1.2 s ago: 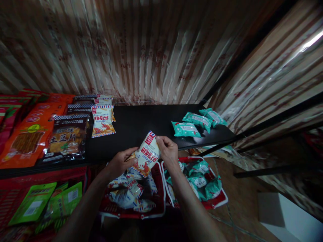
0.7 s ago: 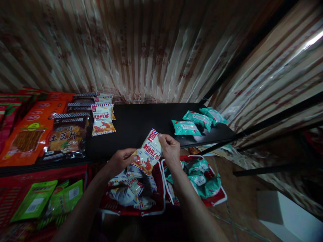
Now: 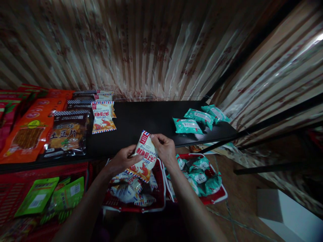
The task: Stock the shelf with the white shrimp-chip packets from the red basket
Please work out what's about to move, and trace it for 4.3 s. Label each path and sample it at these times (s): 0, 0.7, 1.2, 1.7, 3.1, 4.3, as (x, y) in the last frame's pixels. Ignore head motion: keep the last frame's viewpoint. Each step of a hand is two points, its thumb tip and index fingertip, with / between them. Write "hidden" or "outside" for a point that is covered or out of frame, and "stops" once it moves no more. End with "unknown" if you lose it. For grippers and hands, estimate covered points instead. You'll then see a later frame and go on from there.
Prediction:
white shrimp-chip packet: (144, 157) (128, 136) (128, 136) (130, 140) (134, 136) (125, 139)
left hand: (143, 156)/(145, 151) (126, 136)/(126, 133) (124, 134)/(124, 133) (123, 134)/(125, 133) (125, 135)/(121, 128) (109, 129)/(116, 128)
right hand: (151, 136)/(149, 139) (142, 144)/(142, 139) (130, 151)/(132, 150) (131, 153)/(133, 156) (141, 150)/(143, 149) (139, 158)/(134, 156)

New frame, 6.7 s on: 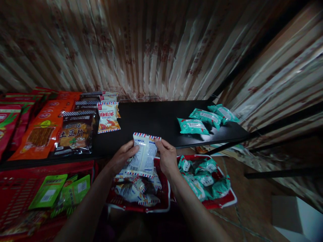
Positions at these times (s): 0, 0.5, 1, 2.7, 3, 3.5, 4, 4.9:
white shrimp-chip packet: (143, 155) (151, 148) (152, 148) (133, 146) (139, 153) (142, 158) (139, 158) (128, 167)
left hand: (139, 146)/(144, 142) (141, 156)/(145, 145) (143, 158)/(148, 147) (113, 129)/(122, 128) (125, 137)/(126, 135) (133, 139)/(129, 141) (133, 139)/(130, 142) (126, 143)/(127, 145)
right hand: (154, 139)/(153, 141) (163, 135)/(163, 138) (166, 134)/(166, 137) (152, 148)/(150, 145) (158, 149)/(155, 145) (161, 148)/(155, 146) (159, 151)/(157, 137) (132, 207)/(133, 156)

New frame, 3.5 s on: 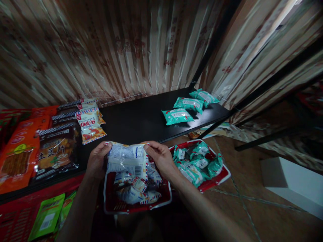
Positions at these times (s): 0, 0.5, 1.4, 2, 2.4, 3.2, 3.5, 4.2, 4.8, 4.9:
white shrimp-chip packet: (128, 160) (125, 160) (115, 174) (114, 148) (102, 148) (100, 165) (103, 163) (97, 143) (85, 136) (83, 134)
left hand: (115, 143)/(113, 146) (116, 143)/(116, 146) (110, 149)/(112, 150) (96, 141)/(101, 140) (97, 153)/(94, 134) (93, 172)/(99, 147) (96, 173)/(102, 146) (93, 153)/(92, 136) (84, 148)/(75, 135) (83, 147)/(75, 135)
right hand: (143, 146)/(140, 145) (145, 148)/(141, 135) (123, 213)/(116, 161) (122, 156)/(125, 142) (105, 158)/(109, 146) (108, 143)/(112, 141) (109, 142)/(115, 144) (96, 127)/(102, 129) (78, 118)/(80, 120) (78, 117)/(79, 120)

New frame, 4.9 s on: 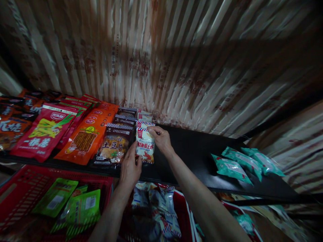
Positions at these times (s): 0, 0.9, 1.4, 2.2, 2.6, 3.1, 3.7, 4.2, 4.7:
white shrimp-chip packet: (145, 145) (144, 147) (145, 148) (143, 145) (143, 145) (143, 146) (143, 146) (142, 150) (142, 152)
left hand: (139, 157)/(137, 143) (138, 158)/(143, 148) (139, 159)/(142, 147) (138, 159)/(142, 148) (139, 159)/(142, 149) (139, 159)/(142, 149) (139, 159)/(142, 148) (151, 169)/(156, 162) (158, 208)/(160, 205)
right hand: (149, 130)/(147, 131) (147, 131)/(145, 131) (155, 136)/(154, 130) (150, 145)/(155, 136) (149, 144)/(156, 136) (151, 145)/(158, 137) (152, 147)/(157, 139) (165, 162)/(167, 152) (175, 211)/(171, 203)

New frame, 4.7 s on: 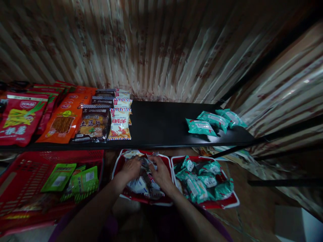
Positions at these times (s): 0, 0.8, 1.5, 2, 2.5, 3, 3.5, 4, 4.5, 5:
white shrimp-chip packet: hidden (145, 163) (156, 157) (161, 146) (156, 146) (160, 147) (153, 143) (148, 141) (149, 141) (155, 139)
left hand: (139, 166)/(142, 164) (136, 158)/(139, 156) (150, 138)/(149, 140) (150, 134)/(150, 133) (148, 129)/(148, 131) (150, 130)/(151, 132) (145, 129)/(145, 133) (139, 126)/(140, 133) (142, 128)/(141, 132) (151, 132)/(152, 132)
right hand: (151, 164)/(148, 160) (156, 167)/(154, 160) (169, 158)/(164, 156) (170, 151)/(168, 151) (166, 156)/(161, 157) (169, 158)/(165, 159) (162, 155)/(159, 157) (156, 153)/(152, 154) (158, 152)/(154, 154) (164, 152)/(159, 154)

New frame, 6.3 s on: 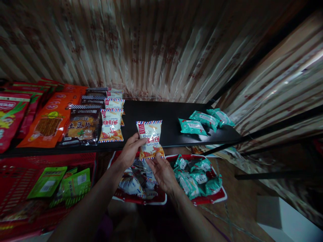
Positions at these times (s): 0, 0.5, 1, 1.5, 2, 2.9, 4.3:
white shrimp-chip packet: (150, 140) (149, 139) (149, 139) (154, 137) (156, 138) (157, 138) (163, 146)
left hand: (148, 139)/(149, 134) (147, 136)/(147, 134) (146, 134)/(146, 133) (152, 140)/(151, 135) (155, 140)/(152, 138) (159, 147)/(156, 139) (161, 162)/(160, 161)
right hand: (156, 153)/(153, 153) (155, 153)/(153, 153) (154, 154)/(152, 153) (158, 151)/(156, 150) (157, 155)/(157, 153) (155, 154)/(154, 153) (177, 138)/(174, 139)

